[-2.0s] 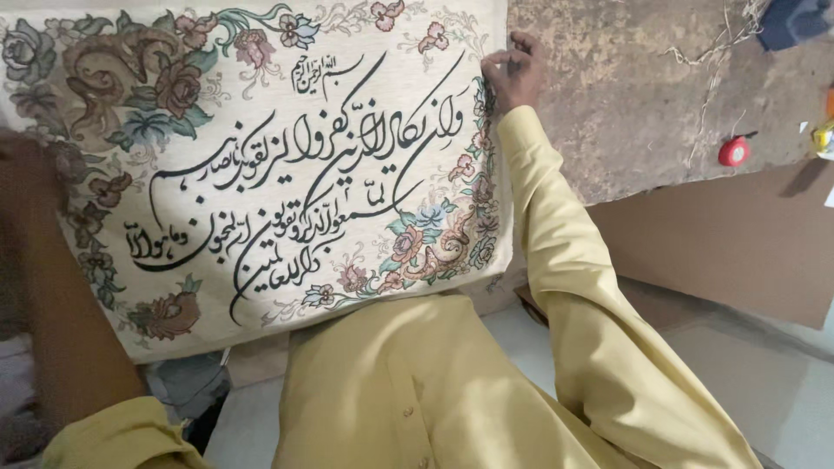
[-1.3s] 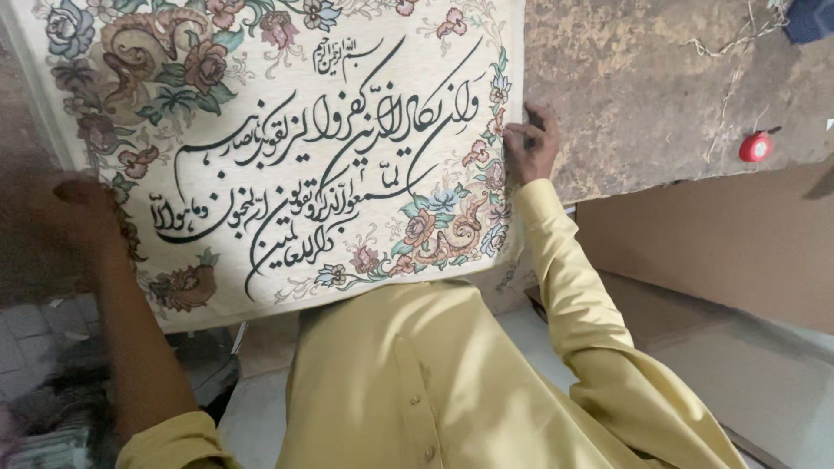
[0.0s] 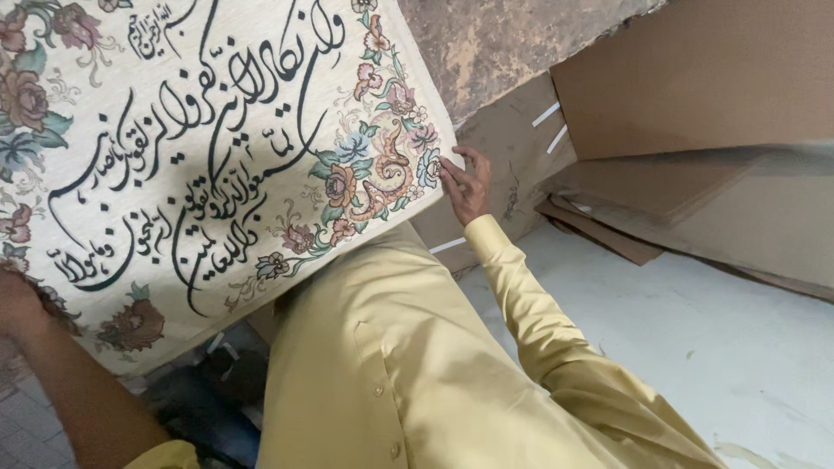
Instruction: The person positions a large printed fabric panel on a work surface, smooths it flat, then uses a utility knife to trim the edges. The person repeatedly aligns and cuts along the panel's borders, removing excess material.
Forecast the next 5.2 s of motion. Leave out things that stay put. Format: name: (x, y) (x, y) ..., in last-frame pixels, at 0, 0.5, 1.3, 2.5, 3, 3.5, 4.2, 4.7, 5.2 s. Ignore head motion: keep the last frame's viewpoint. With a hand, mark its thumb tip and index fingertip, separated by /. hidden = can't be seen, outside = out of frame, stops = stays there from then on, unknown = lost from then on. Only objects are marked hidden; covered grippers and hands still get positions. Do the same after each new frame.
floral calligraphy fabric panel: (195, 141) (189, 142) (181, 140) (202, 146) (201, 143) (199, 138) (199, 139) (185, 150) (183, 153)
right hand: (441, 173)/(441, 158) (437, 191)/(445, 180) (214, 45)/outside (204, 25)/outside (209, 22)/outside (210, 19)/outside (202, 22)/outside (193, 27)/outside outside

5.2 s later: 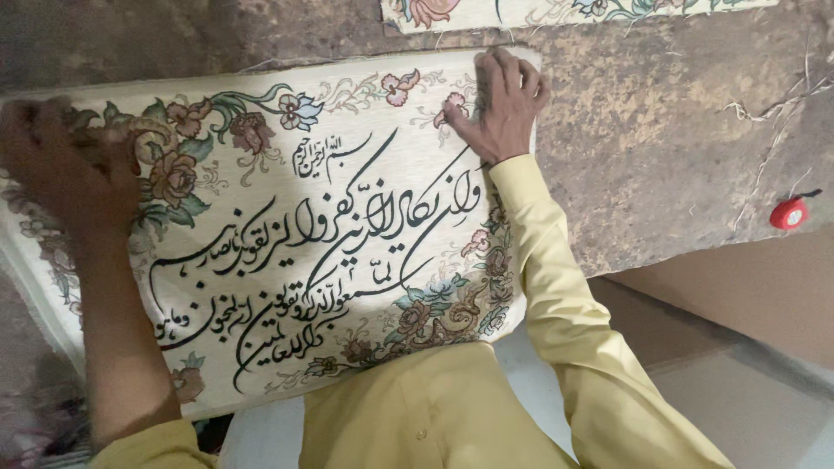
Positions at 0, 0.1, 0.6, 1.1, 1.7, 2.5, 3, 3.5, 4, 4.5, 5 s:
floral calligraphy fabric panel: (287, 237) (286, 236) (287, 235) (302, 216) (307, 196) (316, 217) (311, 240) (292, 255) (293, 258) (297, 258) (324, 252)
left hand: (107, 148)/(67, 124) (113, 154)/(73, 131) (112, 143)/(66, 114) (321, 350)/(294, 307) (257, 358)/(224, 327) (167, 376)/(156, 352) (161, 366)/(149, 346) (162, 361)/(153, 339) (151, 361)/(150, 336) (148, 364)/(149, 337) (156, 368)/(153, 346)
right hand: (447, 108)/(483, 62) (461, 105)/(499, 60) (478, 91)/(525, 50) (363, 335)/(367, 288) (387, 319)/(378, 276) (388, 312)/(383, 269) (382, 313)/(376, 275) (454, 302)/(459, 273) (502, 279)/(512, 256) (474, 286)/(489, 263) (486, 285)/(512, 282)

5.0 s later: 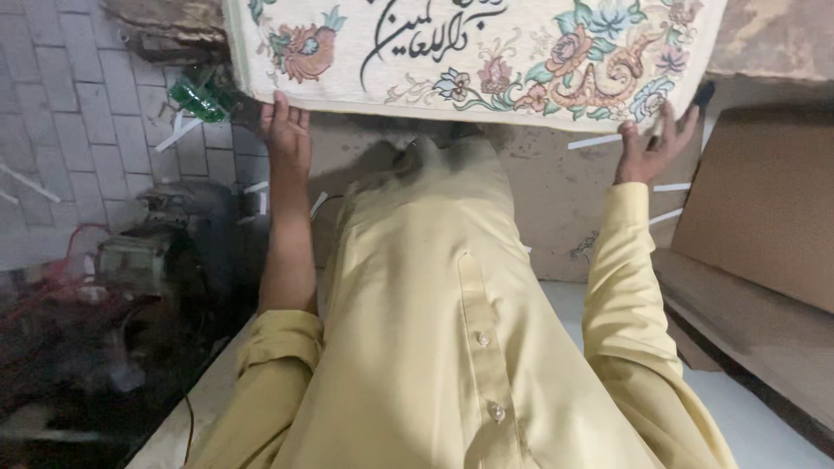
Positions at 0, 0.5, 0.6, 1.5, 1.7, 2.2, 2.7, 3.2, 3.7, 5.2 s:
floral calligraphy fabric panel: (463, 16) (465, 22) (464, 25) (437, 16) (433, 9) outside outside outside stops
left hand: (272, 73)/(272, 57) (280, 74)/(274, 55) (279, 75)/(271, 54) (263, 77)/(265, 57) (256, 76)/(268, 58) (307, 77)/(308, 80) (314, 70)/(321, 72) (325, 26)/(266, 21) (333, 23)/(284, 29) outside
right hand: (625, 114)/(670, 96) (638, 109)/(654, 94) (636, 108)/(654, 92) (655, 113)/(659, 102) (656, 112)/(663, 99) outside (346, 106)/(300, 23) outside outside outside

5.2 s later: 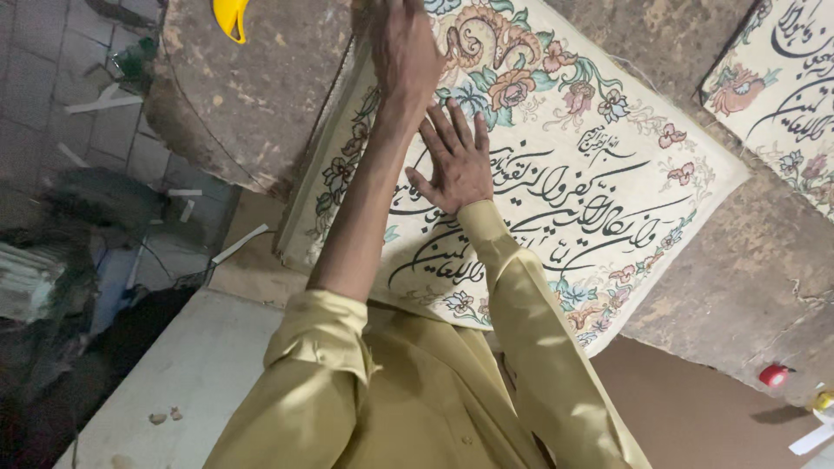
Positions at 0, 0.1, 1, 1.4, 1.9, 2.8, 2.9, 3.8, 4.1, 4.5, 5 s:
left hand: (424, 47)/outside (407, 73)/(394, 31) (378, 121)/(370, 97) (362, 151)/(357, 129) (333, 225)/(322, 208) (385, 218)/(352, 190) (452, 159)/(416, 113) (456, 140)/(416, 94) (367, 244)/(323, 209) (394, 204)/(363, 157) (393, 201)/(362, 157)
right hand: (409, 171)/(423, 118) (409, 171)/(423, 117) (417, 161)/(434, 103) (419, 163)/(432, 105) (423, 155)/(439, 98) (433, 137)/(445, 86) (440, 122)/(446, 77) (442, 125)/(447, 82) (431, 143)/(442, 92) (396, 155)/(394, 103) (416, 22)/outside

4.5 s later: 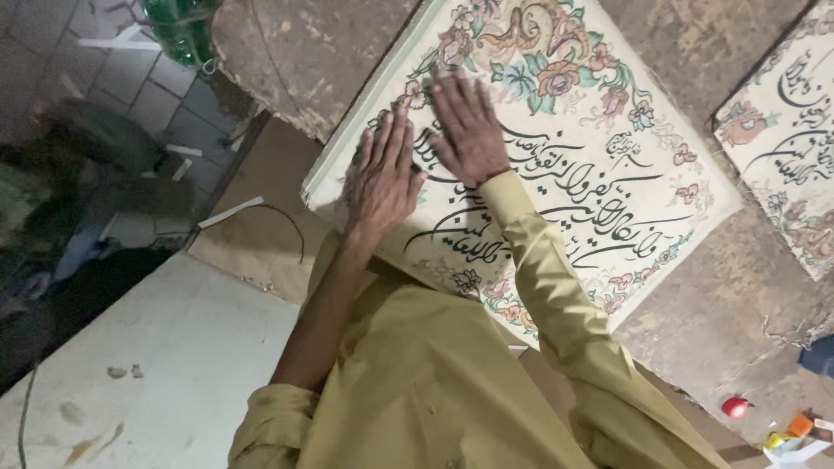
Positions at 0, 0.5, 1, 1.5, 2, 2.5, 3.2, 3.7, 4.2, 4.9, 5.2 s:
yellow utility knife: hidden outside outside outside (373, 126) (474, 360) (480, 377) (471, 378) (472, 384) (476, 385) (511, 366)
metal knife blade: hidden hidden hidden hidden hidden (561, 347) (546, 352) (530, 350) (507, 371) (486, 391) (509, 380)
left hand: (424, 176)/(403, 125) (423, 174)/(401, 126) (368, 238)/(333, 197) outside (450, 78)/(466, 62) (534, 356)/(532, 360) (521, 370)/(510, 381) (507, 375)/(506, 380) (495, 397)/(504, 392) (486, 416)/(496, 392) (496, 387)/(496, 378)
right hand: (433, 131)/(440, 80) (476, 9)/outside outside (488, 132)/(516, 100) (514, 342)/(539, 341) (555, 357)/(572, 337) (538, 360)/(557, 345) (521, 358)/(533, 341) (515, 361)/(524, 344) (506, 371)/(505, 352) (553, 372)/(549, 355)

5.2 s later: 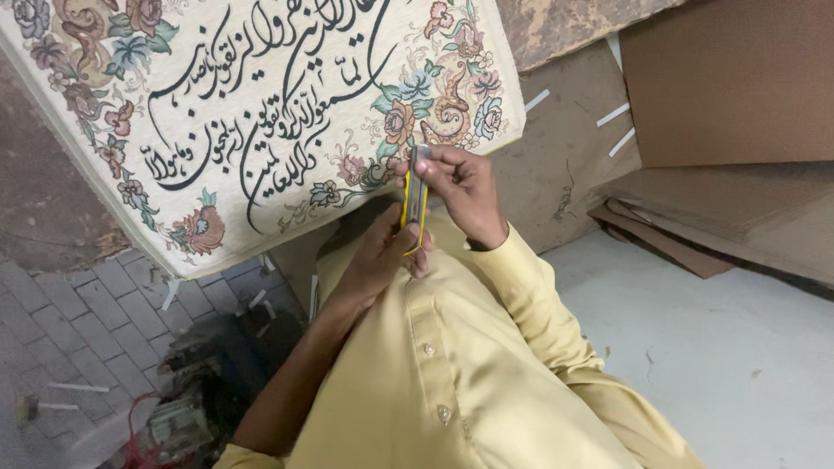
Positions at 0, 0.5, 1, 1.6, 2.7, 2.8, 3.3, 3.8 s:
yellow utility knife: (416, 202) (415, 189) (485, 160) (467, 170) hidden hidden hidden hidden
metal knife blade: (414, 215) (411, 232) (408, 171) (486, 117) (615, 31) (565, 58) (442, 131) (488, 98)
left hand: (416, 231)/(423, 223) (415, 239)/(422, 219) (395, 195)/(401, 202) (452, 171)/(453, 149) (620, 4)/outside (568, 67)/(571, 58) (449, 135)/(454, 133) (470, 102)/(490, 85)
right hand: (425, 168)/(413, 160) (431, 146)/(424, 133) (487, 111)/(479, 100) (489, 116)/(485, 119) (617, 62)/(623, 66) (578, 80)/(585, 85) (491, 139)/(504, 133) (469, 109)/(473, 84)

